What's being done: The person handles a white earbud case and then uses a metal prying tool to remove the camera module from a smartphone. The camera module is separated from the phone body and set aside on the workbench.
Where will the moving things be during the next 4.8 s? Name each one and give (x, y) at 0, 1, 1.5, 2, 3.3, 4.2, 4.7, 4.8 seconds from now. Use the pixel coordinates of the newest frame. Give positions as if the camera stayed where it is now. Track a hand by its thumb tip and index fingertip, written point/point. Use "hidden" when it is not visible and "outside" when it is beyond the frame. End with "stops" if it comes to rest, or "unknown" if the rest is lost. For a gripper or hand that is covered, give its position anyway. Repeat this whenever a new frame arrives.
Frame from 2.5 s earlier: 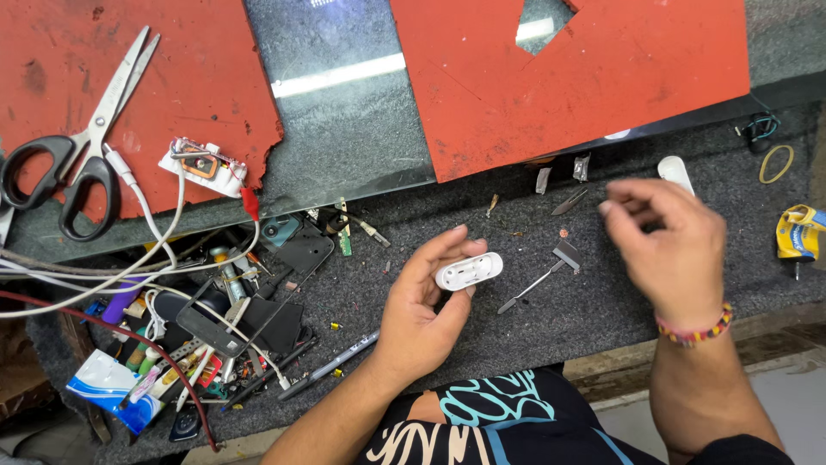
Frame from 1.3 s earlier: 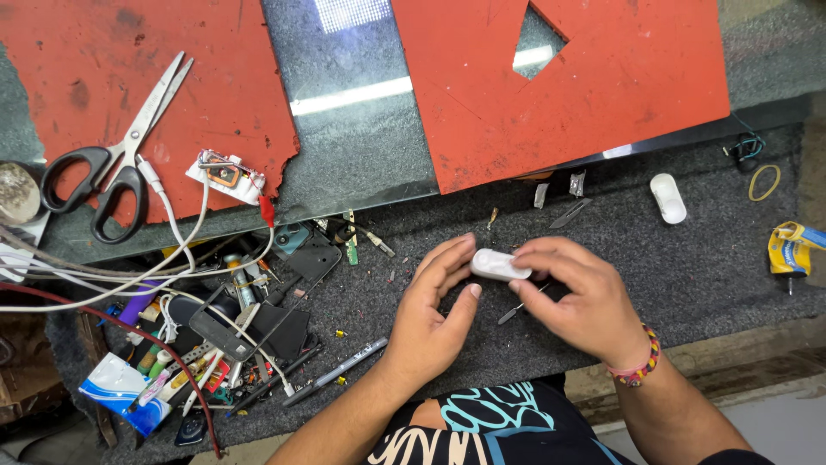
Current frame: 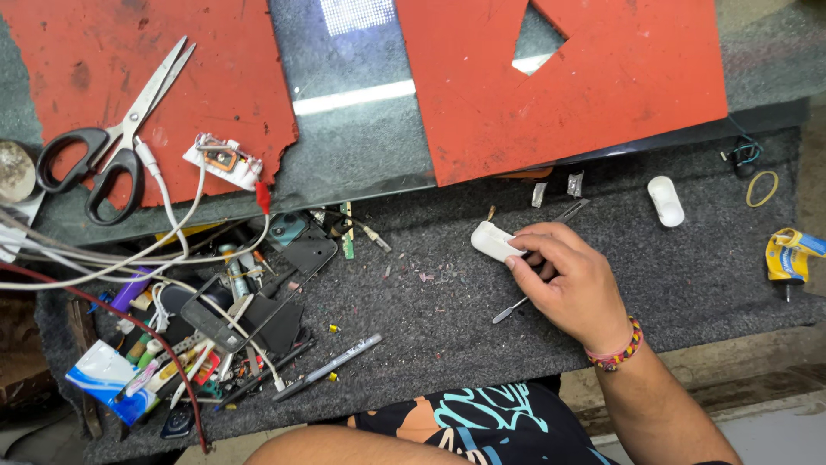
white earbud case: (497, 242) (448, 277) (488, 241) (566, 207) (575, 206) stops
thin metal prying tool: (519, 304) (519, 304) (519, 304) (519, 304) (505, 242) (527, 237) (521, 248) (519, 252)
dark smartphone with teal camera module: (305, 248) (305, 248) (305, 248) (305, 248) (424, 258) stops
left hand: (552, 442)/(555, 412) (441, 296)/(438, 271) (445, 305)/(439, 256) (313, 284)/(269, 247) (448, 299)/(441, 247) stops
right hand: (512, 261)/(516, 244) (474, 296)/(476, 280) (513, 257)/(517, 243) (588, 226)/(601, 220) (485, 246)/(509, 245) (506, 240)/(520, 238) (503, 256)/(528, 255) (503, 263)/(525, 259)

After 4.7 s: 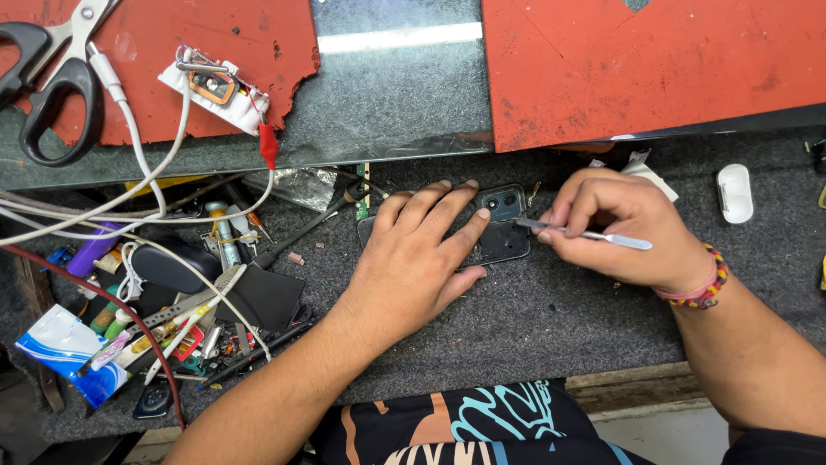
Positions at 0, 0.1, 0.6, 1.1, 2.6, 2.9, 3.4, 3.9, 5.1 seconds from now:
thin metal prying tool: (581, 232) (578, 236) (571, 242) (553, 255) (560, 334) stops
small flat metal blade: hidden hidden hidden hidden hidden (527, 208) (533, 212) (528, 199) (510, 198)
left hand: (479, 282)/(482, 217) (478, 280)/(482, 218) (481, 285)/(484, 219) (478, 278)/(498, 231) (481, 286)/(487, 246) stops
right hand: (552, 238)/(583, 241) (549, 246)/(578, 244) (537, 244)/(565, 244) (533, 259)/(545, 257) (574, 241)/(565, 229) (537, 208)/(527, 188) (529, 233)/(530, 191) (536, 210)/(530, 187) (537, 207)/(513, 193)

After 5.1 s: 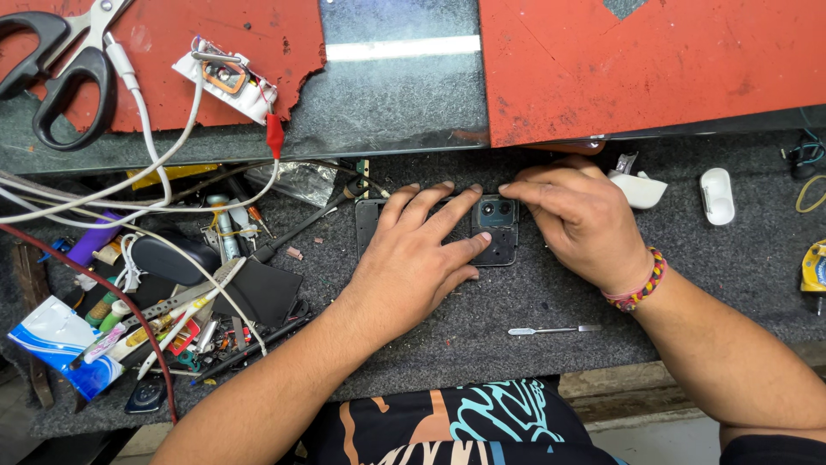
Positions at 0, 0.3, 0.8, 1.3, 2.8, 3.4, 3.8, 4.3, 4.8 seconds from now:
thin metal prying tool: (554, 329) (554, 329) (554, 329) (554, 329) (554, 329) (554, 329) (548, 340) (524, 293) (534, 236)
small flat metal blade: (506, 195) hidden hidden hidden (553, 208) (558, 193) stops
right hand: (531, 204)/(509, 190) (517, 205)/(494, 192) (533, 202)/(508, 192) (516, 207)/(492, 196) (539, 222)/(527, 196) (546, 261)/(548, 257) (568, 346)/(557, 340) (545, 331)/(558, 324) (538, 244)/(559, 227)

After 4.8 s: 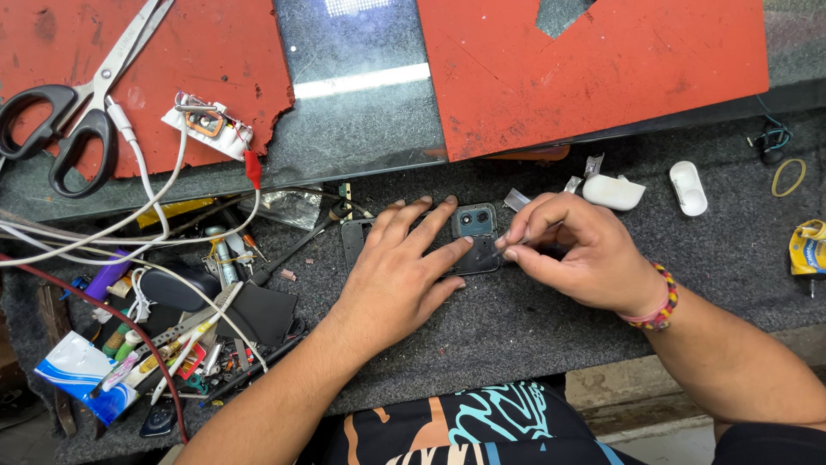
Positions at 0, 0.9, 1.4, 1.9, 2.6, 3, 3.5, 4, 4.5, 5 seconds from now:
thin metal prying tool: (514, 247) (504, 240) (499, 236) (498, 242) (514, 262) (530, 267) (540, 236) (528, 238) (507, 261) (495, 275)
dark smartphone with teal camera module: (421, 245) (420, 248) (420, 248) (421, 247) (421, 248) (434, 258) (442, 261) (436, 266) (438, 266) (435, 274)
left hand: (462, 289)/(468, 244) (461, 292)/(467, 248) (461, 290)/(466, 246) (462, 289)/(468, 246) (459, 292)/(467, 227) (470, 298)/(459, 212) (471, 298)/(481, 254) (466, 302)/(486, 272) (474, 294)/(455, 220) (464, 288)/(458, 256)
right hand: (517, 253)/(533, 236) (503, 253)/(502, 239) (511, 254)/(505, 245) (507, 268)/(498, 257) (514, 280)/(498, 275) (518, 271)/(505, 268) (514, 246)/(511, 240) (506, 256)/(500, 216) (489, 289)/(486, 243) (483, 284)/(480, 256)

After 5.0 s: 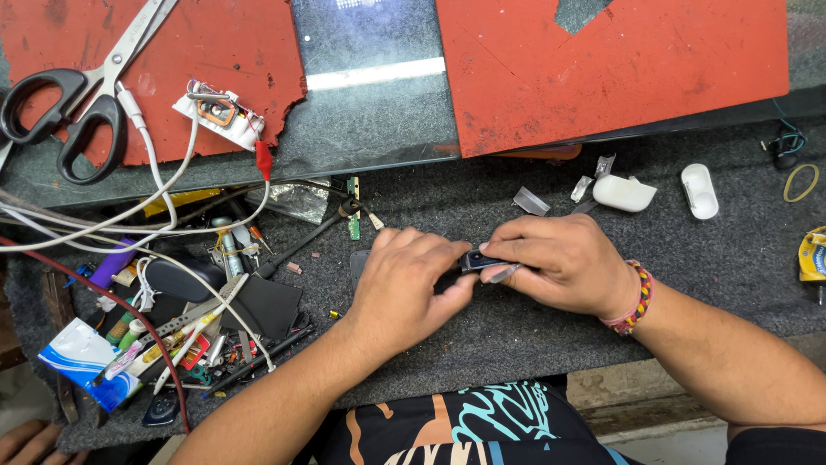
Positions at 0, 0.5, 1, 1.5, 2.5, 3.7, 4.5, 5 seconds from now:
thin metal prying tool: (503, 271) (535, 273) (532, 243) (519, 238) (562, 263) (531, 232) (542, 211) (531, 233)
dark smartphone with teal camera module: (441, 269) (445, 278) (439, 275) (439, 270) (455, 294) (451, 291) (457, 277) (458, 272)
left hand: (471, 283)/(465, 251) (483, 291)/(479, 246) (475, 273)/(477, 250) (475, 277)/(481, 251) (481, 301)/(483, 259) (465, 279)/(474, 239) (461, 266)/(460, 232) (456, 257)/(455, 238)
right hand: (491, 280)/(488, 252) (509, 283)/(502, 255) (504, 270)/(496, 242) (517, 237)/(504, 242) (519, 271)/(520, 253) (506, 273)/(488, 235) (514, 246)/(499, 219) (502, 261)/(494, 225)

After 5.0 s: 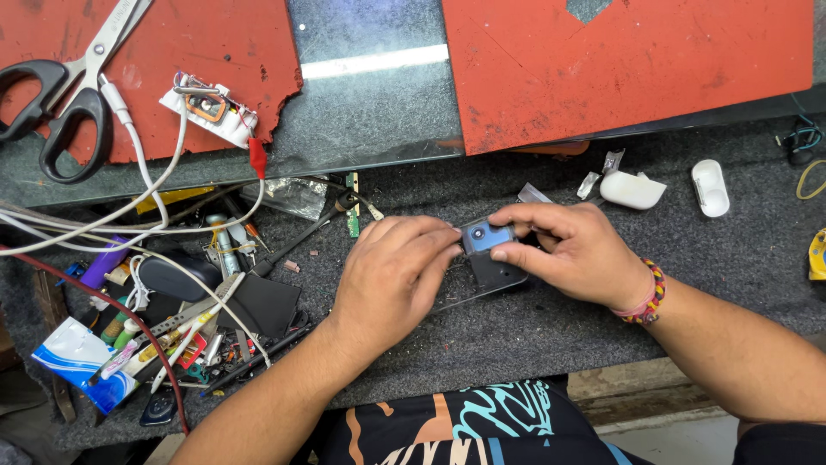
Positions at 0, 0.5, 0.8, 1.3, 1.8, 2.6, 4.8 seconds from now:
thin metal prying tool: (533, 229) (520, 229) (539, 213) (541, 206) (536, 214) (520, 226) hidden
dark smartphone with teal camera module: (458, 269) (461, 270) (464, 246) (465, 230) (459, 253) (456, 268) (425, 266)
left hand: (456, 254)/(455, 234) (480, 304)/(474, 237) (482, 308)/(479, 268) (469, 300)/(489, 282) (476, 288)/(466, 242) (456, 274)/(472, 246) (467, 270)/(468, 235)
right hand: (503, 258)/(495, 220) (499, 239)/(499, 225) (512, 227)/(507, 203) (520, 215)/(513, 197) (510, 223)/(504, 200) (499, 250)/(496, 222) unknown

